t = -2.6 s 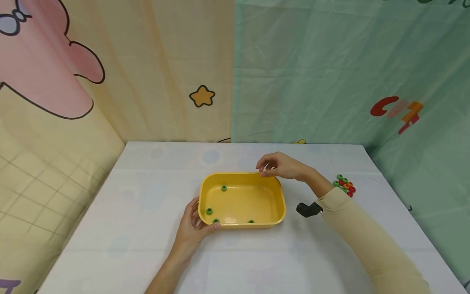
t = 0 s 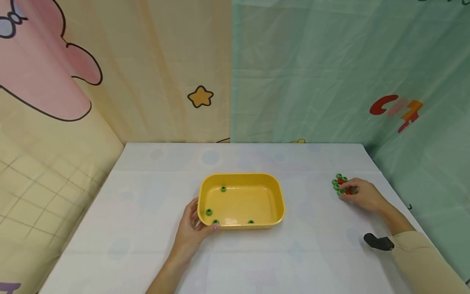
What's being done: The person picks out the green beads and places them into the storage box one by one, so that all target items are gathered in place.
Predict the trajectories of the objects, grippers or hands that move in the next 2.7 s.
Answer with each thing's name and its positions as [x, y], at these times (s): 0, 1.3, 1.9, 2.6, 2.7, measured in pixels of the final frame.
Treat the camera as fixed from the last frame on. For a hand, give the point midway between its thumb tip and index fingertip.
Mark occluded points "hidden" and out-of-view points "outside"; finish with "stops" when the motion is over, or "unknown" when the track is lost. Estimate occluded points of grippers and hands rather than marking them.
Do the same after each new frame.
green bead: [340, 193] [323, 180] [298, 176] [275, 172] [270, 173]
right hand: [339, 194] [323, 182] [297, 178] [273, 175] [269, 175]

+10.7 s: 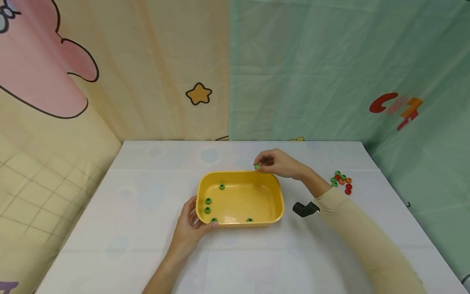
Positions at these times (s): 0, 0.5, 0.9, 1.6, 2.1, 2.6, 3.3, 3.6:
green bead: [256, 167] [235, 169] [223, 172] [215, 194] stops
right hand: [255, 169] [233, 172] [220, 174] [216, 175] [224, 173] [236, 170] [264, 163] [279, 161]

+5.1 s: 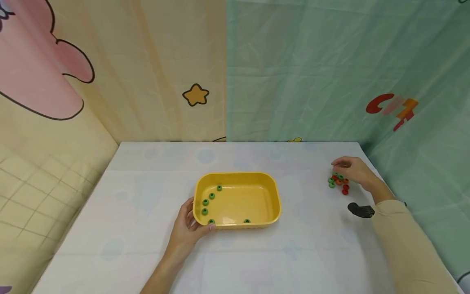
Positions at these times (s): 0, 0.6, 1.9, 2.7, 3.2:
green bead: [341, 176] [340, 176] [336, 171] [314, 166] [299, 169]
right hand: [332, 167] [341, 177] [335, 172] [313, 168] [297, 171]

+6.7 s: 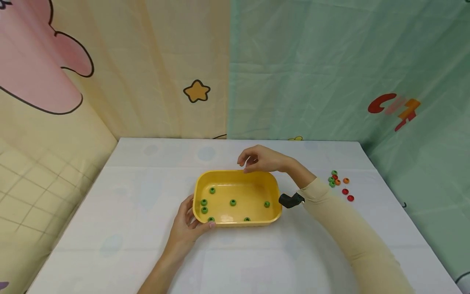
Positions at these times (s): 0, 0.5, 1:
right hand: [240, 170] [259, 166] [279, 160]

